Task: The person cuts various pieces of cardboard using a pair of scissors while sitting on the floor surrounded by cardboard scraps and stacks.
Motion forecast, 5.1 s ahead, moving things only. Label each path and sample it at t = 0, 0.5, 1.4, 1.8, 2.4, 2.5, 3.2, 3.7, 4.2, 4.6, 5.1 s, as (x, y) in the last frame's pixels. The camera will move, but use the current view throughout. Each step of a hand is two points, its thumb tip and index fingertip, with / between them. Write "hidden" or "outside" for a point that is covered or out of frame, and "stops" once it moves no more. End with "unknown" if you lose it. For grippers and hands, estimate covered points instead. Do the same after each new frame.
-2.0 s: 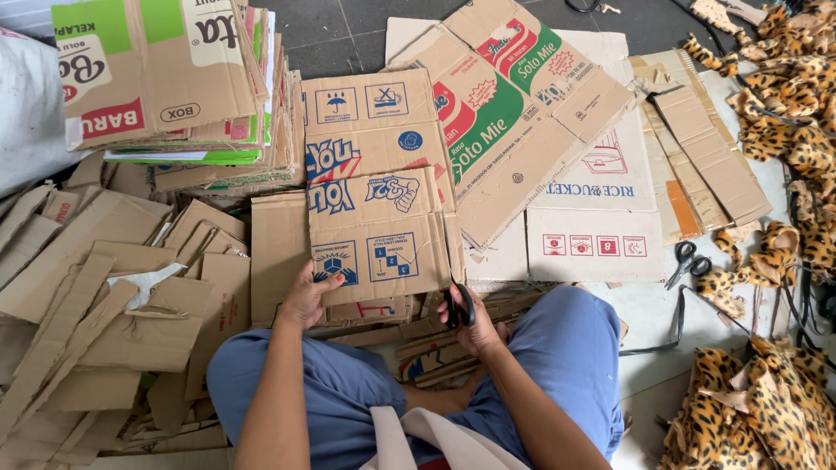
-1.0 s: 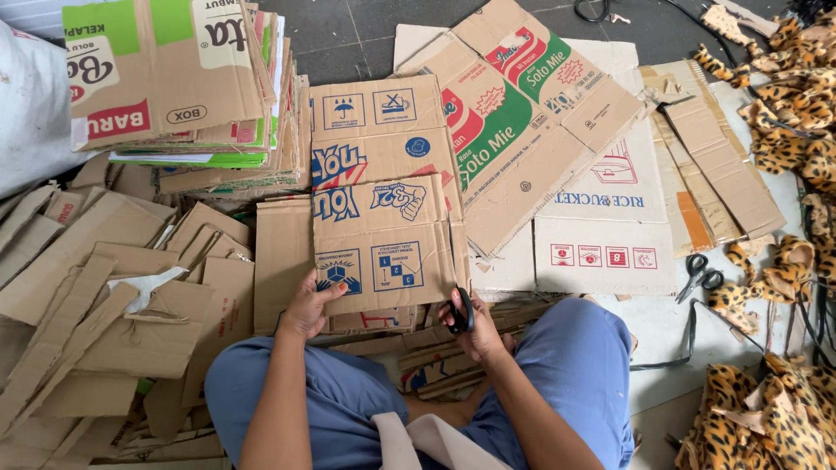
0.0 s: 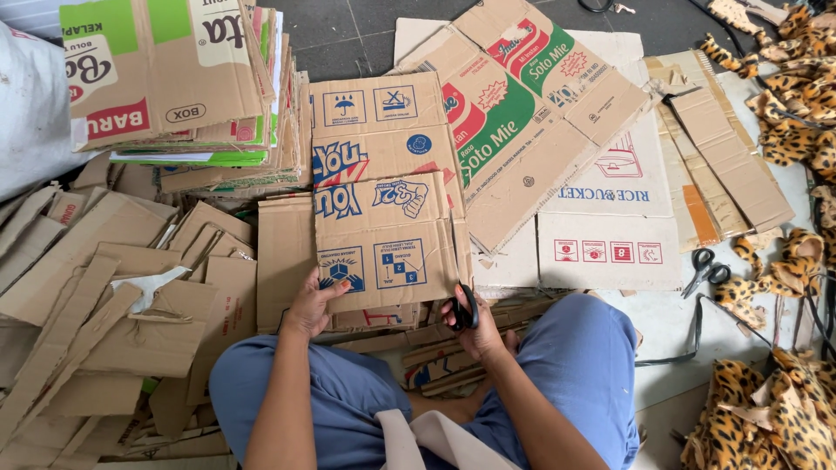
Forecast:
large black-handled scissors: (462, 290) (464, 285) (463, 279) (460, 280) (463, 270) (463, 271) (465, 274) (468, 275) (473, 264) (470, 267) (473, 254)
right hand: (456, 284)/(452, 302) (466, 277)/(445, 305) (451, 275)/(457, 281) (446, 274)/(452, 278) (447, 263)/(457, 264) (446, 266)/(454, 265) (449, 274)/(461, 270) (460, 276)/(459, 275) (466, 261)/(464, 264) (465, 266)/(464, 267) (461, 255)/(464, 253)

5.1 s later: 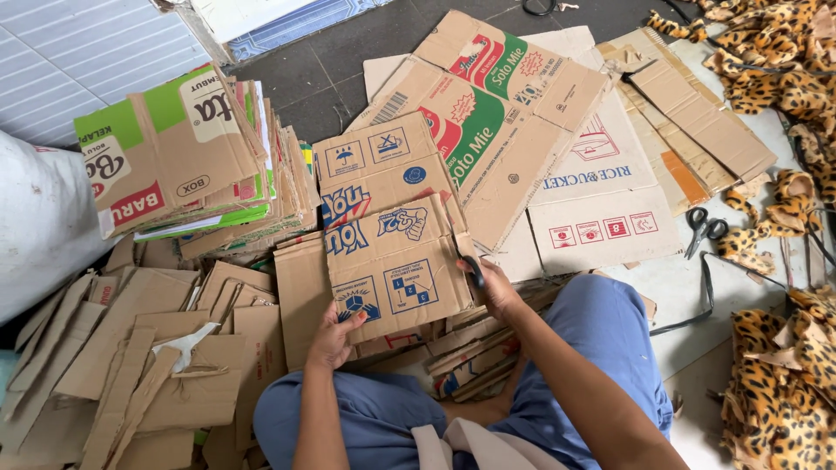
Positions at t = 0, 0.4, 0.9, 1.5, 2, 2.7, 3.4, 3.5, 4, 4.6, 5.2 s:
large black-handled scissors: (468, 262) (463, 264) (472, 254) (464, 267) (466, 253) (464, 234) (466, 233) (462, 231) (456, 244) (457, 235) (456, 225)
left hand: (365, 315)/(351, 292) (366, 316)/(351, 291) (366, 319)/(351, 293) (365, 318)/(350, 294) (365, 319)/(352, 299) (364, 321)/(348, 299) (363, 326)/(342, 304) (360, 326)/(335, 307) (362, 323)/(348, 300) (361, 325)/(347, 303) (364, 327)/(342, 306)
right hand: (456, 266)/(460, 263) (452, 269)/(457, 267) (457, 251)/(453, 259) (458, 270)/(460, 268) (458, 250)/(452, 252) (456, 235)/(447, 239) (454, 231)/(443, 235) (452, 228)/(443, 233) (449, 248)/(446, 236) (450, 234)/(442, 233) (448, 223)/(444, 223)

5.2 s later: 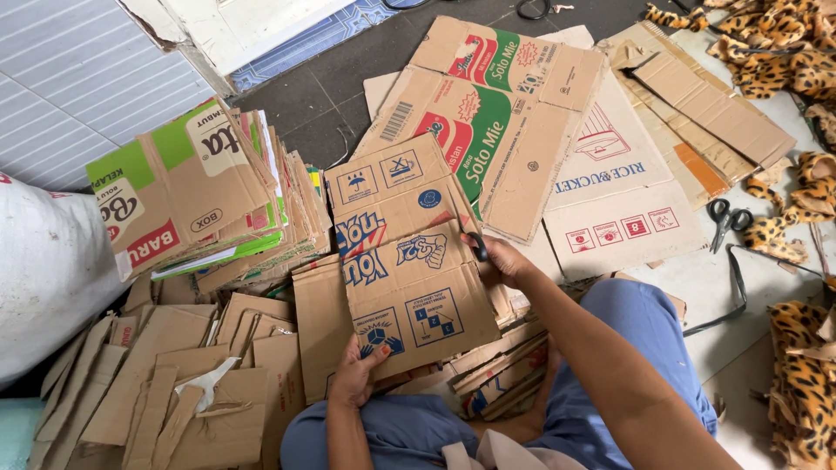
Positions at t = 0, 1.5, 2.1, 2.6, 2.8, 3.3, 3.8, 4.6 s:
brown cardboard with blue print: (408, 256) (407, 260) (403, 267) (408, 271) (415, 273) stops
large black-handled scissors: (472, 238) (469, 248) (466, 243) (469, 250) (474, 256) (478, 245) stops
left hand: (387, 348)/(362, 327) (384, 351)/(371, 325) (381, 357)/(369, 333) (378, 333)/(374, 324) (377, 324)/(367, 307) (383, 328)/(375, 312) stops
right hand: (464, 237)/(458, 236) (461, 251)/(459, 246) (456, 242)/(452, 231) (459, 254)/(457, 251) (465, 259)/(463, 257) (468, 244)/(464, 243) (470, 255)/(469, 243) (467, 252)/(466, 253)

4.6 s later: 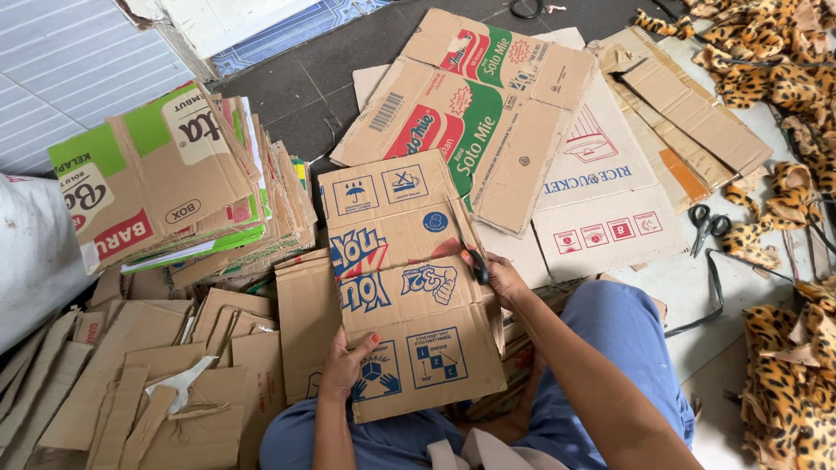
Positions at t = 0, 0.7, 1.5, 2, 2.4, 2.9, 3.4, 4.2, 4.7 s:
brown cardboard with blue print: (411, 279) (412, 285) (416, 291) (416, 288) (425, 294) (424, 290) (413, 281) (411, 282) (417, 288)
large black-handled scissors: (473, 253) (472, 238) (477, 231) (475, 236) (487, 228) (481, 238) (482, 234) stops
right hand: (464, 256)/(462, 256) (461, 237)/(454, 243) (464, 228)/(457, 235) (463, 234)/(467, 241) (475, 226)/(470, 231) (468, 236)/(469, 241) (471, 238)/(476, 243) (465, 232)/(474, 236) (470, 228)/(472, 230)

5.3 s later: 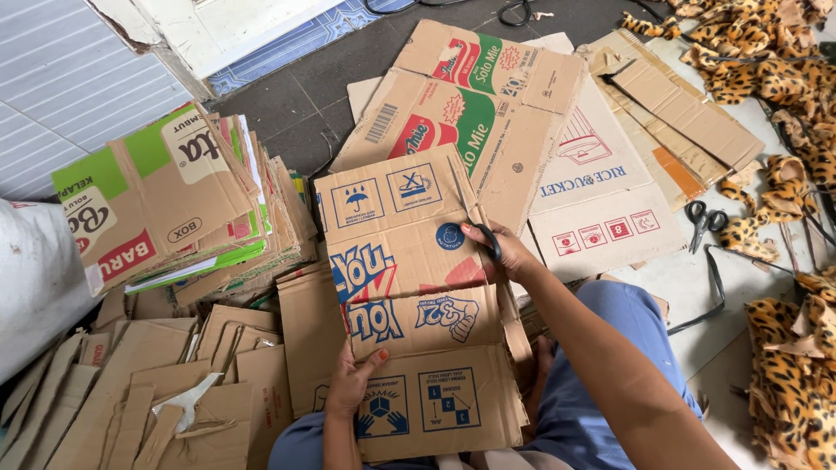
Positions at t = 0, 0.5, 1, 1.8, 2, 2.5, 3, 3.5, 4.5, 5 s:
large black-handled scissors: (479, 230) (477, 230) (484, 223) (485, 216) (486, 215) (479, 215) (487, 210) stops
right hand: (464, 229)/(462, 228) (462, 229)/(460, 226) (470, 226)/(467, 226) (467, 212)/(460, 214) (468, 213)/(463, 215) (464, 213)/(464, 215) (468, 206)/(467, 209) (465, 208)/(477, 214) (467, 205)/(475, 207) (476, 209)/(495, 218)

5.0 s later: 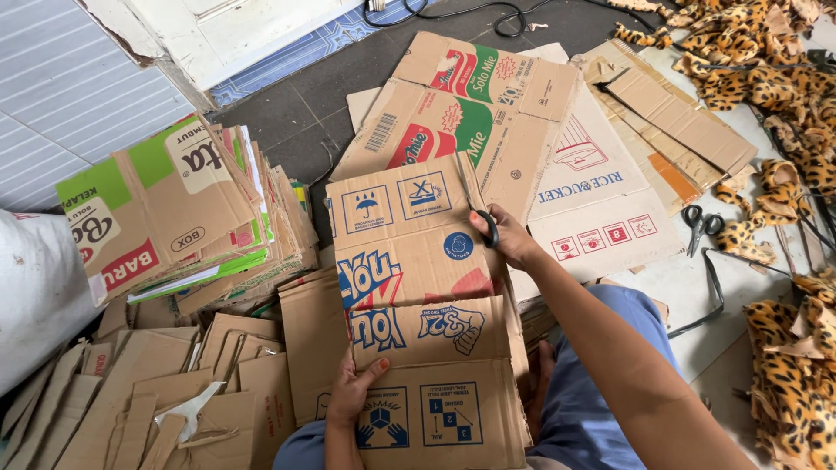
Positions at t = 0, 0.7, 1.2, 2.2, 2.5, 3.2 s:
right hand: (471, 214)/(490, 223) (482, 222)/(487, 225) (484, 215)/(481, 218) (472, 206)/(469, 206) (470, 213)/(473, 215) (464, 201)/(461, 202)

